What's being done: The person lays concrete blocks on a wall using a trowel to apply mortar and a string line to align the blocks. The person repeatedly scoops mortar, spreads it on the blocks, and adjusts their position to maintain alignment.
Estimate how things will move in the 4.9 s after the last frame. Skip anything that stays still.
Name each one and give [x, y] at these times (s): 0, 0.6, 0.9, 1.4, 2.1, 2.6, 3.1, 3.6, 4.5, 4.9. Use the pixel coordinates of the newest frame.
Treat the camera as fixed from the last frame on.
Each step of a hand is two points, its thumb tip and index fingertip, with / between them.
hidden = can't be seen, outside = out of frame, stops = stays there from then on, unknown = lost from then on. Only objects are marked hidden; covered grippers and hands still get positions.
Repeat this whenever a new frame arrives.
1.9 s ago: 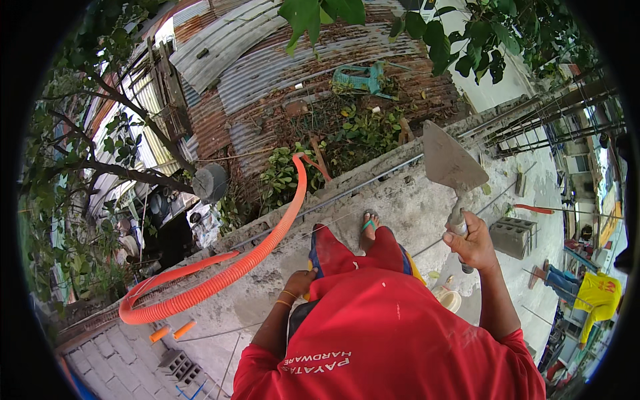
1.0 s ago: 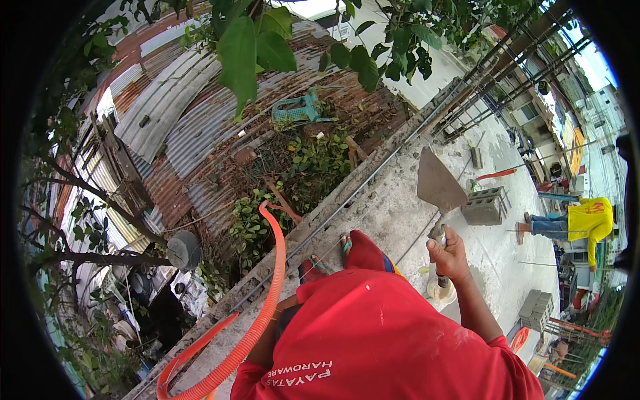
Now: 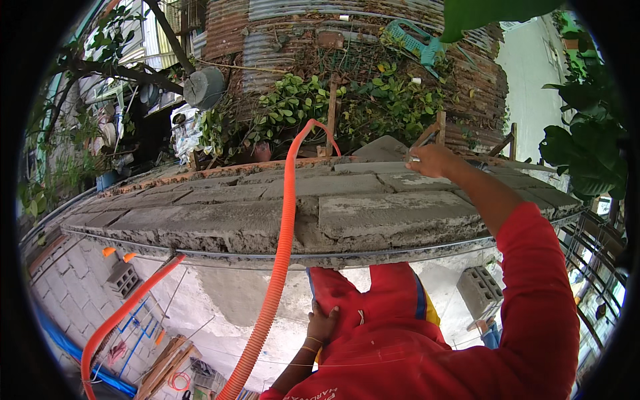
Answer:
steel masonry trowel with wooden handle: [392, 153] [357, 159] [346, 166] [344, 160] [325, 164] [291, 168] [336, 157] [384, 163] [349, 174] [338, 182]
left hand: [337, 308]/[312, 301] [349, 312]/[326, 311] [348, 311]/[326, 312] [344, 310]/[325, 311] [345, 308]/[329, 310] [347, 307]/[327, 306] [341, 305]/[319, 302] [336, 310]/[316, 308] [343, 305]/[322, 301] [341, 313]/[325, 308]
right hand: [408, 162]/[413, 151] [369, 165]/[375, 160] [358, 174]/[364, 168] [359, 166]/[363, 161] [335, 170]/[341, 165] [305, 173]/[314, 167] [353, 162]/[358, 158] [398, 171]/[403, 166] [365, 182]/[376, 178] [364, 185]/[363, 172]

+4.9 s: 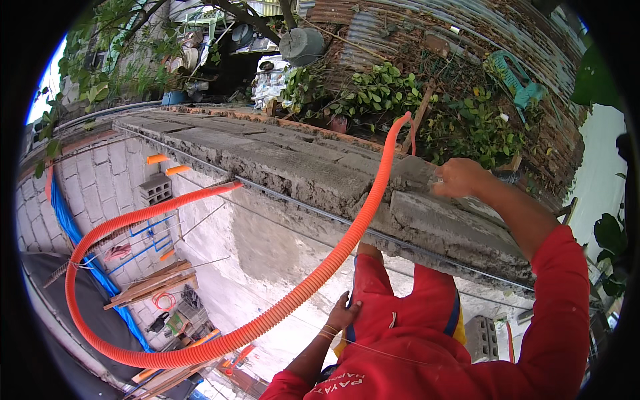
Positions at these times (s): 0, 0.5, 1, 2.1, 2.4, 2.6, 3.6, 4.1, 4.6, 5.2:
steel masonry trowel with wooden handle: [418, 177] [472, 202] [321, 357] [211, 272] [203, 281] [191, 288] [198, 67] [281, 110] [302, 133] [305, 129]
left hand: [360, 302]/[346, 292] [339, 312]/[335, 305] [313, 317]/[314, 312] [316, 326]/[324, 325] [303, 321]/[311, 320] [288, 319]/[292, 317] [211, 267]/[215, 265] [184, 244]/[192, 245] [191, 243]/[197, 244] [196, 236]/[200, 235]
right hand: [441, 190]/[443, 178] [500, 219]/[518, 226] [334, 375]/[330, 370] [220, 277]/[225, 272] [209, 283]/[212, 278] [198, 294]/[203, 288] [200, 81]/[210, 74] [281, 118]/[295, 113] [303, 140]/[315, 138] [305, 132]/[324, 131]

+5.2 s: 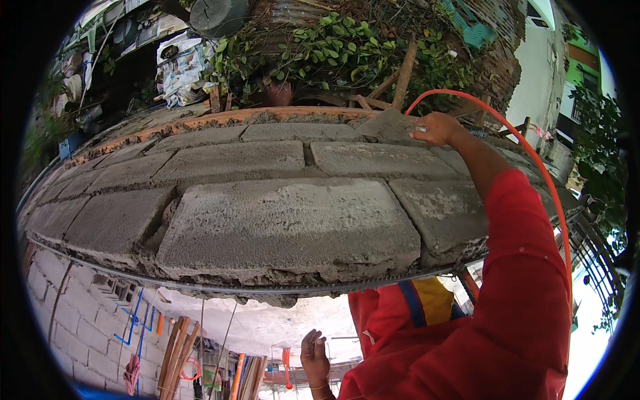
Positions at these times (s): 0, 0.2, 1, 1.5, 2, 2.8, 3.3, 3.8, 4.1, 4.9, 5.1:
steel masonry trowel with wooden handle: [394, 126] [403, 133] [135, 261] outside outside hidden [331, 6] [392, 106] [382, 109] [374, 116] [372, 117]
left hand: [320, 339]/[315, 331] [315, 342]/[311, 335] [313, 351]/[305, 343] [304, 349]/[299, 344] [272, 386]/[265, 381] [263, 356]/[224, 334] [264, 259]/[231, 234] [250, 275]/[233, 244] [246, 289]/[224, 260] [243, 311]/[217, 275] [244, 308]/[216, 273]
right hand: [413, 135]/[420, 126] [422, 146]/[430, 133] [183, 284]/[231, 249] outside outside unknown

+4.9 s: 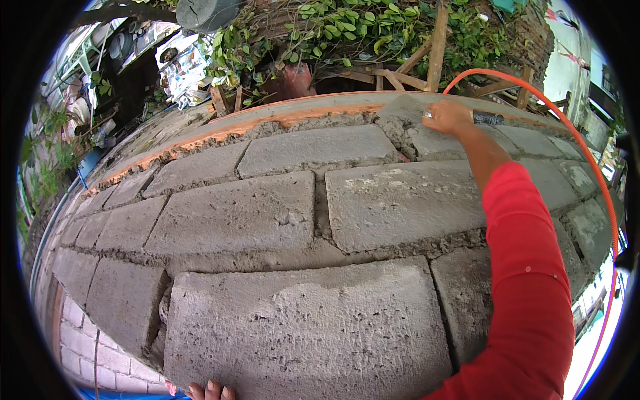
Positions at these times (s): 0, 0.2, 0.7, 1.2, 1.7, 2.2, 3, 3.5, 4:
steel masonry trowel with wooden handle: [408, 110] [406, 111] [399, 119] [390, 130] [149, 248] outside hidden [141, 251] [127, 195]
left hand: outside/[225, 386] outside/[224, 384] outside/[225, 385] outside/[227, 379] [264, 396]/[233, 364] outside/[239, 398] [243, 382]/[208, 358] outside [151, 358]/[130, 337]
right hand: [426, 119]/[435, 113] [426, 122]/[431, 110] [422, 131]/[427, 120] [421, 134]/[424, 119] [211, 300]/[305, 254] outside unknown

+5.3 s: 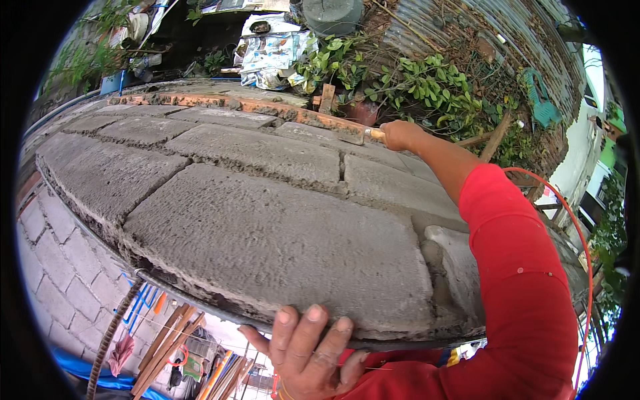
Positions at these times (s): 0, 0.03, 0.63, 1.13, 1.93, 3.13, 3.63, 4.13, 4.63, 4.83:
steel masonry trowel with wooden handle: [354, 135] [362, 139] [436, 163] [465, 178] [489, 185] hidden hidden hidden [102, 107] [117, 108]
left hand: [351, 354]/[330, 321] [350, 354]/[327, 321] [353, 349]/[299, 309] [332, 357]/[279, 312] [326, 357]/[275, 311] unknown
right hand: [387, 141]/[385, 139] [396, 144]/[394, 142] [463, 170]/[460, 163] [490, 185]/[490, 176] [513, 188]/[518, 190] unknown

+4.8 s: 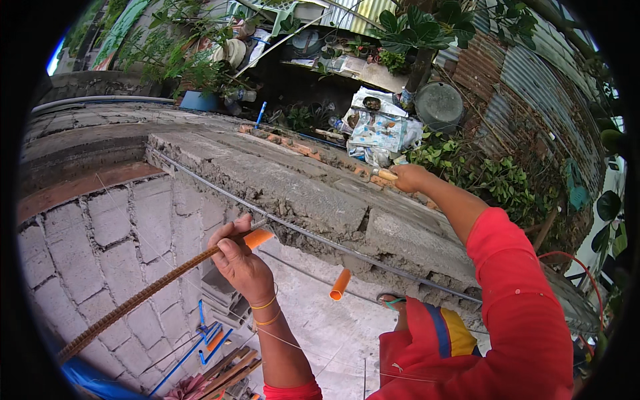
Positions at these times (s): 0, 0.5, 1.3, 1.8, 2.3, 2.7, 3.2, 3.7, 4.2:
steel masonry trowel with wooden handle: [364, 172] [351, 170] [462, 220] [424, 200] [477, 225] [423, 168] hidden [490, 382] [486, 382]
left hand: [224, 243]/[230, 227] [217, 252]/[236, 250] [196, 257]/[218, 249] [183, 253]/[204, 253] [186, 245]/[204, 245] [216, 225]/[231, 227] [226, 179]/[239, 178] [326, 251]/[312, 237] [492, 337]/[491, 328]
right hand: [398, 182]/[394, 174] [369, 169]/[370, 168] [480, 221]/[478, 216] [447, 206]/[444, 199] [498, 231]/[497, 229] [438, 189]/[449, 184] outside outside [467, 399]/[468, 398]

